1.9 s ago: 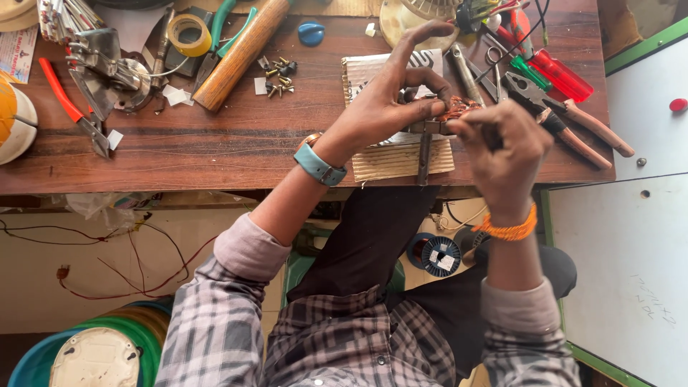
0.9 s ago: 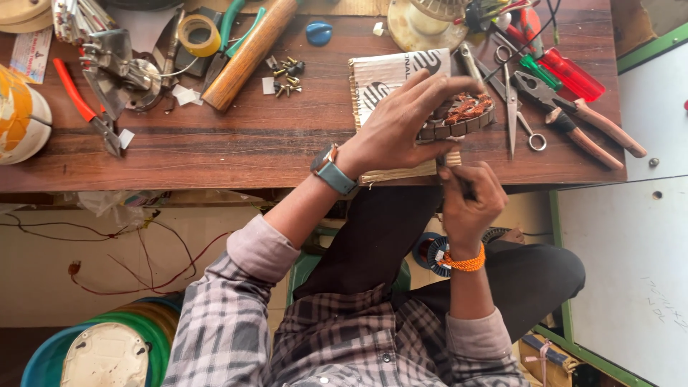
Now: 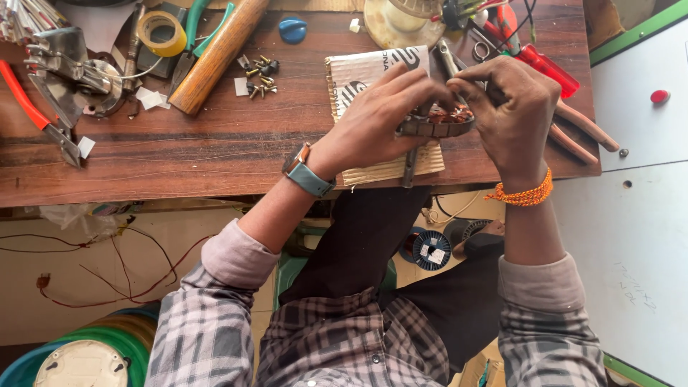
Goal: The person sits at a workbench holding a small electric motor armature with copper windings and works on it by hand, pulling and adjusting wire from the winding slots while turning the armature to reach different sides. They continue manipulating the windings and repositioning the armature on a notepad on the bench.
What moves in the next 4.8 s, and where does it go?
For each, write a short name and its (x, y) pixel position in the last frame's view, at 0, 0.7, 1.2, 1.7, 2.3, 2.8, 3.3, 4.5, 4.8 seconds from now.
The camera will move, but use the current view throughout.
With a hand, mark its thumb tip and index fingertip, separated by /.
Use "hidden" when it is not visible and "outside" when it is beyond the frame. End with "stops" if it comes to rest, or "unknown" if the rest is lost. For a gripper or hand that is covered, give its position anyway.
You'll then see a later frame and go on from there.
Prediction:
motor armature with copper windings: (430, 116) (434, 114) (435, 120) (435, 129) (436, 120) (439, 119) (444, 123) (429, 116) (431, 117)
left hand: (429, 146)/(443, 97) (440, 119)/(434, 56) (446, 148)/(452, 87) (446, 147)/(452, 123) (454, 141)/(440, 85) (451, 122)/(443, 25) (466, 149)/(474, 88) (447, 104)/(437, 30) (450, 115)/(442, 19)
right hand: (453, 79)/(466, 80) (445, 133)/(458, 138) (440, 155)/(445, 161) (498, 120)/(514, 132) (463, 88)/(474, 86) (459, 123)/(471, 122) (448, 155)/(454, 158) (450, 82)/(467, 78) (448, 113)/(463, 111)

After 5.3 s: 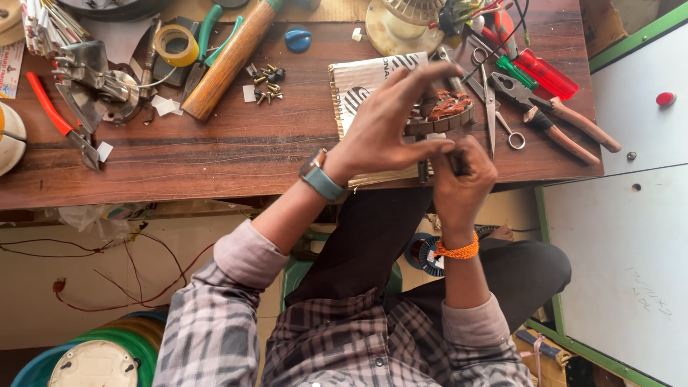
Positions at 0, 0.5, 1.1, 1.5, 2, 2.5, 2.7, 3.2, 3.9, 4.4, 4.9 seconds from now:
motor armature with copper windings: (432, 114) (433, 116) (424, 117) (427, 113) (426, 116) (427, 113) (423, 118) (405, 106) (410, 110) (416, 116) (422, 116)
left hand: (451, 142)/(452, 66) (442, 136)/(440, 109) (436, 95)/(420, 53) (437, 113)/(423, 37) (422, 135)/(415, 59) (439, 139)/(436, 109) (435, 141)/(434, 110) (427, 140)/(408, 39) (411, 118)/(401, 40) (392, 125)/(400, 63) (428, 140)/(434, 108)
right hand: (432, 145)/(440, 152) (475, 109)/(492, 115) (444, 83)/(461, 81) (439, 114)/(458, 117) (422, 147)/(429, 153) (484, 126)/(491, 134) (472, 104)/(487, 111) (430, 83)/(450, 76) (417, 133)/(425, 144) (404, 149)/(411, 155) (462, 151)/(467, 151)

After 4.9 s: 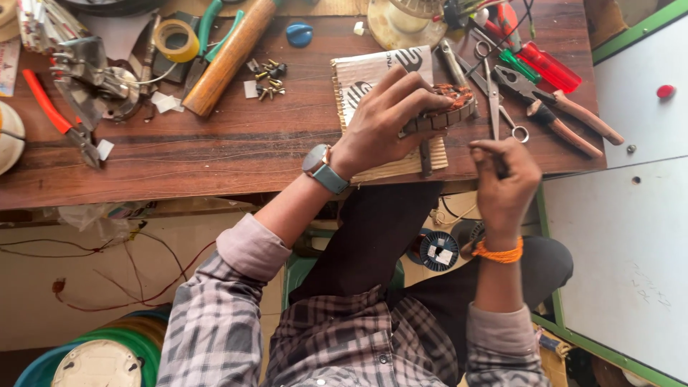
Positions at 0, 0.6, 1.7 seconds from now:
motor armature with copper windings: (433, 110) (424, 108) (417, 102)
left hand: (438, 134)/(446, 101) (435, 129)/(439, 102) (436, 126)/(419, 59)
right hand: (473, 144)/(477, 144) (456, 77)/(465, 83) (440, 68)/(450, 62)

